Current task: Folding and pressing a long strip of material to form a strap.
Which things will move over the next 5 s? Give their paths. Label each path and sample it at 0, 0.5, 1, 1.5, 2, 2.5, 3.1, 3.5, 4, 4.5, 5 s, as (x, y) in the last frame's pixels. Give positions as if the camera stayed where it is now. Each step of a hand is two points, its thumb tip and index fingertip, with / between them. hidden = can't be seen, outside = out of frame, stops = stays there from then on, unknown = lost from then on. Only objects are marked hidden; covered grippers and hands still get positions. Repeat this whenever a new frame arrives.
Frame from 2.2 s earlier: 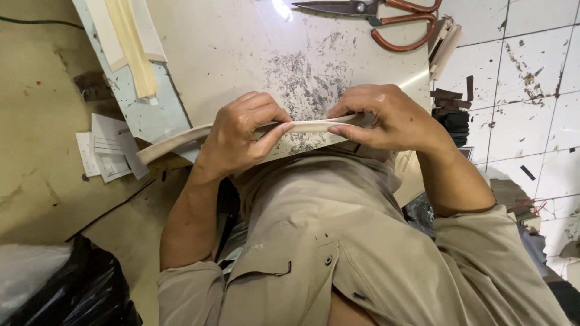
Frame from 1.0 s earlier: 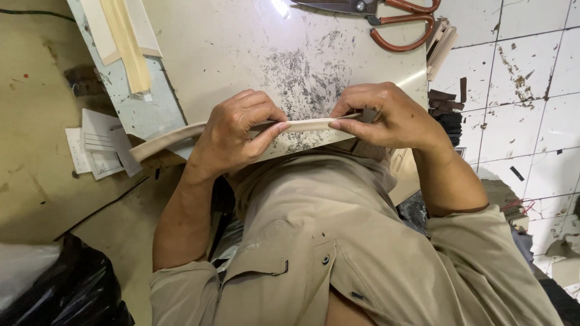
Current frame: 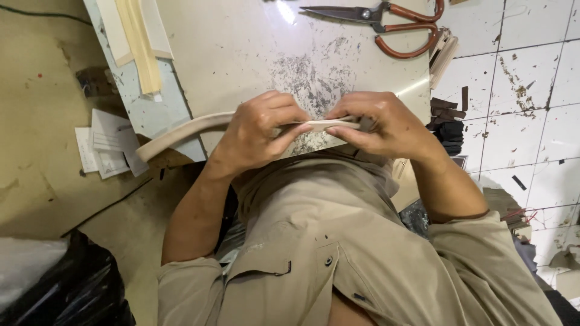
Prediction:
long pale beige leather strap: (315, 124) (313, 121) (314, 121) (313, 122) (312, 123) (313, 125) (314, 128) (314, 125) (296, 128) (344, 124) (336, 132)
left hand: (310, 123)/(309, 123) (304, 119)/(306, 118) (304, 121)/(305, 121) (301, 121)/(304, 120) (305, 122)/(304, 123) (305, 121)/(305, 124) (307, 122)/(308, 128) (308, 124)/(306, 127) (284, 132)/(281, 131) (244, 155)/(239, 165) (344, 136)/(330, 152)
right hand: (332, 131)/(326, 125) (344, 125)/(338, 115) (344, 124)/(339, 119) (343, 123)/(338, 119) (337, 124)/(332, 121) (331, 127)/(326, 125) (325, 124)/(321, 127) (322, 126)/(323, 126) (334, 120)/(338, 124) (480, 79)/(481, 80) (336, 135)/(332, 131)

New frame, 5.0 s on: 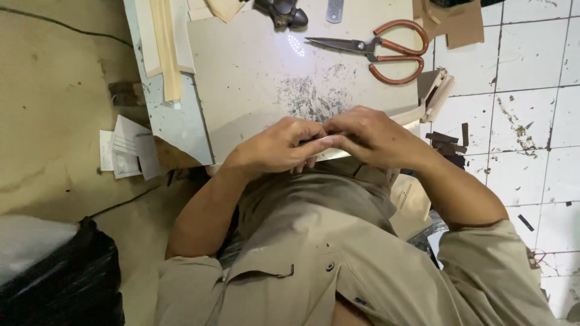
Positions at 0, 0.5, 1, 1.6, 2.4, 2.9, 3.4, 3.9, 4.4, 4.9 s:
long pale beige leather strap: (328, 139) (353, 125) (347, 129) (316, 126) (305, 122) (299, 124) (304, 124) (304, 123) (307, 124) (298, 124)
left hand: (335, 143)/(322, 158) (259, 154)/(254, 167) (323, 135)/(309, 147) (291, 127)/(279, 133) (303, 149)/(300, 119) (296, 151)/(293, 122) (282, 156)/(277, 125) (270, 157)/(262, 127) (246, 139)/(247, 124) (260, 151)/(252, 126)
right hand: (327, 141)/(325, 140) (497, 84)/(502, 90) (377, 121)/(382, 131) (437, 93)/(437, 80) (304, 153)/(305, 119) (291, 161)/(295, 121) (287, 160)/(290, 123) (262, 166)/(262, 130) (276, 148)/(265, 127) (255, 160)/(251, 130)

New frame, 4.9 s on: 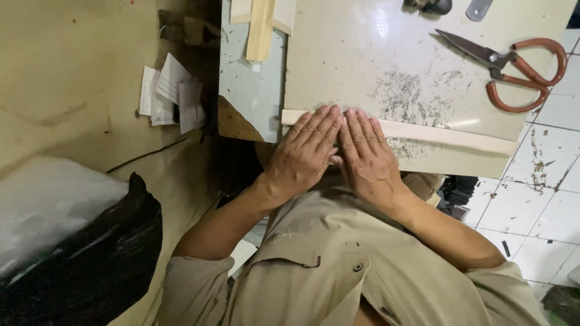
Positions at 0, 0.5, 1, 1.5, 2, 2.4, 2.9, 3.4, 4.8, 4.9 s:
long pale beige leather strap: (397, 130) (403, 131) (399, 134) (409, 134) (418, 134) (412, 131) (405, 133) (408, 133) (378, 129) (379, 129)
left hand: (340, 146)/(342, 118) (326, 147)/(328, 115) (347, 157)/(357, 129) (398, 162)/(411, 138) (405, 160)/(423, 135) (391, 171)/(400, 131) (317, 153)/(310, 113) (355, 139)/(343, 119) (415, 160)/(430, 134) (417, 159)/(431, 134)
right hand: (330, 154)/(339, 121) (317, 159)/(331, 120) (355, 168)/(381, 126) (382, 169)/(412, 132) (406, 163)/(433, 128) (413, 165)/(439, 129) (408, 163)/(434, 130) (402, 164)/(434, 131) (416, 165)/(445, 130) (417, 164)/(449, 130)

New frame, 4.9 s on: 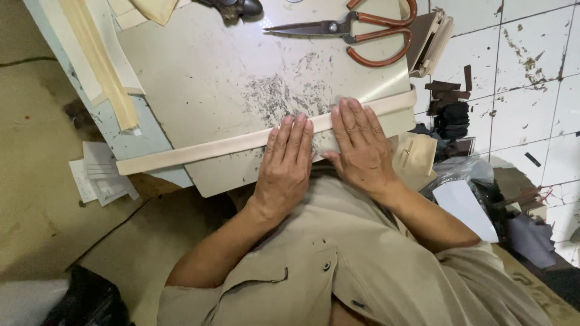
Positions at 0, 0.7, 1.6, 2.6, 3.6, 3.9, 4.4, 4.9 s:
long pale beige leather strap: (263, 139) (264, 140) (265, 136) (261, 134) (284, 129) (262, 130) stops
left hand: (314, 149)/(311, 123) (240, 147)/(230, 139) (322, 146)/(318, 121) (281, 154)/(276, 126) (283, 129)/(279, 131) (264, 150)/(263, 128) (292, 149)/(283, 121) (302, 121)/(295, 113)
right hand: (318, 152)/(329, 109) (269, 174)/(277, 126) (333, 140)/(338, 108) (284, 152)/(278, 123) (304, 148)/(303, 115) (263, 161)/(260, 129) (304, 141)/(300, 110) (322, 135)/(318, 106)

